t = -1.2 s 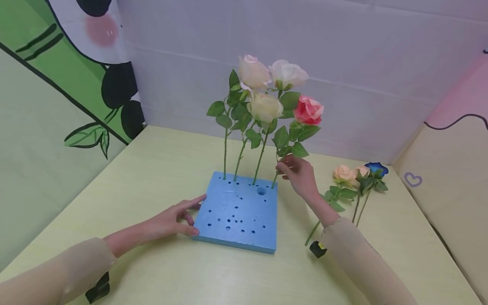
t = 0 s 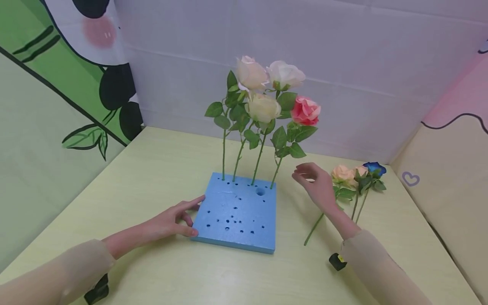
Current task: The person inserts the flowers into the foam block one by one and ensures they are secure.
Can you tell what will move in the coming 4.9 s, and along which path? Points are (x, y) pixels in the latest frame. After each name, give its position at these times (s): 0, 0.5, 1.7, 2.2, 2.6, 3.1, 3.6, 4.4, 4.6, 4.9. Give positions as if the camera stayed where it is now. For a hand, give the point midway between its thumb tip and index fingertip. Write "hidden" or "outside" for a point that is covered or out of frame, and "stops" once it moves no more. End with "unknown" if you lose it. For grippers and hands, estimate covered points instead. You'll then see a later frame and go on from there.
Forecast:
large peach rose: (338, 190) (338, 190) (332, 197) (326, 197) (320, 196) (317, 196) (320, 196) (327, 175) (335, 169) (351, 154)
right hand: (287, 171) (299, 178) (321, 199) (315, 201) (310, 201) (309, 203) (314, 203) (321, 187) (327, 181) (339, 170)

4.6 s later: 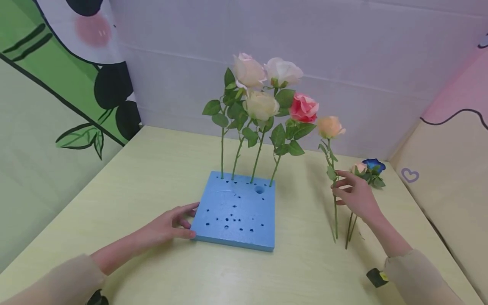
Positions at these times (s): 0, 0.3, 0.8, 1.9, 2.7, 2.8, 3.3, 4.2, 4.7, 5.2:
large peach rose: (332, 167) (350, 151) (361, 127) (264, 126) (226, 131) (221, 135) (213, 140) (213, 144) stops
right hand: (326, 179) (338, 168) (331, 156) (248, 152) (215, 157) (211, 158) (204, 163) (203, 168) (202, 169) (201, 172)

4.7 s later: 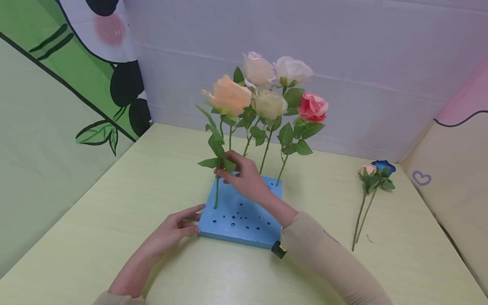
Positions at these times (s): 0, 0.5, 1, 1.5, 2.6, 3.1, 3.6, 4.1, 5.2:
right hand: (210, 166) (209, 169) (207, 173) (210, 175) (205, 175) (205, 175) (206, 176) (206, 176) (245, 169)

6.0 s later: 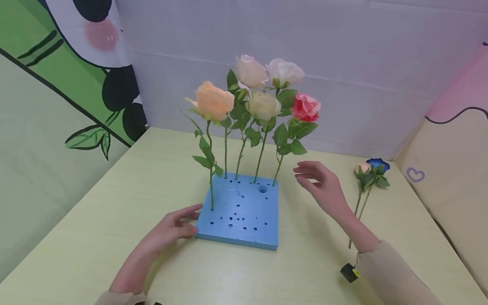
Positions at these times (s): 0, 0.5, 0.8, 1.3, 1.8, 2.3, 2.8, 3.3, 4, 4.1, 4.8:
small peach rose with dark stem: (360, 192) (360, 192) (360, 192) (360, 192) (360, 192) (355, 194) (344, 193) (340, 193) (340, 195) (338, 196) (332, 187)
right hand: (290, 171) (317, 170) (330, 171) (349, 175) (351, 187) (347, 196) (337, 197) (333, 196) (335, 197) (334, 198) (328, 192)

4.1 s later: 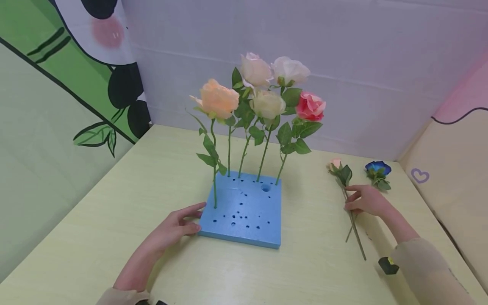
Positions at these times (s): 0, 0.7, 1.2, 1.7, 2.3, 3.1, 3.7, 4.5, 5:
small peach rose with dark stem: (346, 197) (340, 187) (337, 171) (345, 147) (316, 138) (266, 142) (251, 146) (245, 152) (244, 154)
right hand: (337, 198) (332, 192) (326, 178) (327, 166) (298, 162) (252, 162) (239, 166) (235, 171) (233, 178)

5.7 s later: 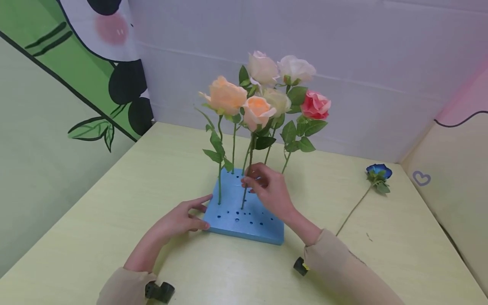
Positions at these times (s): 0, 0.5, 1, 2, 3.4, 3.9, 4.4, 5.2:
right hand: (238, 177) (238, 176) (238, 175) (240, 172) (309, 164) (344, 168) (363, 177) (359, 191)

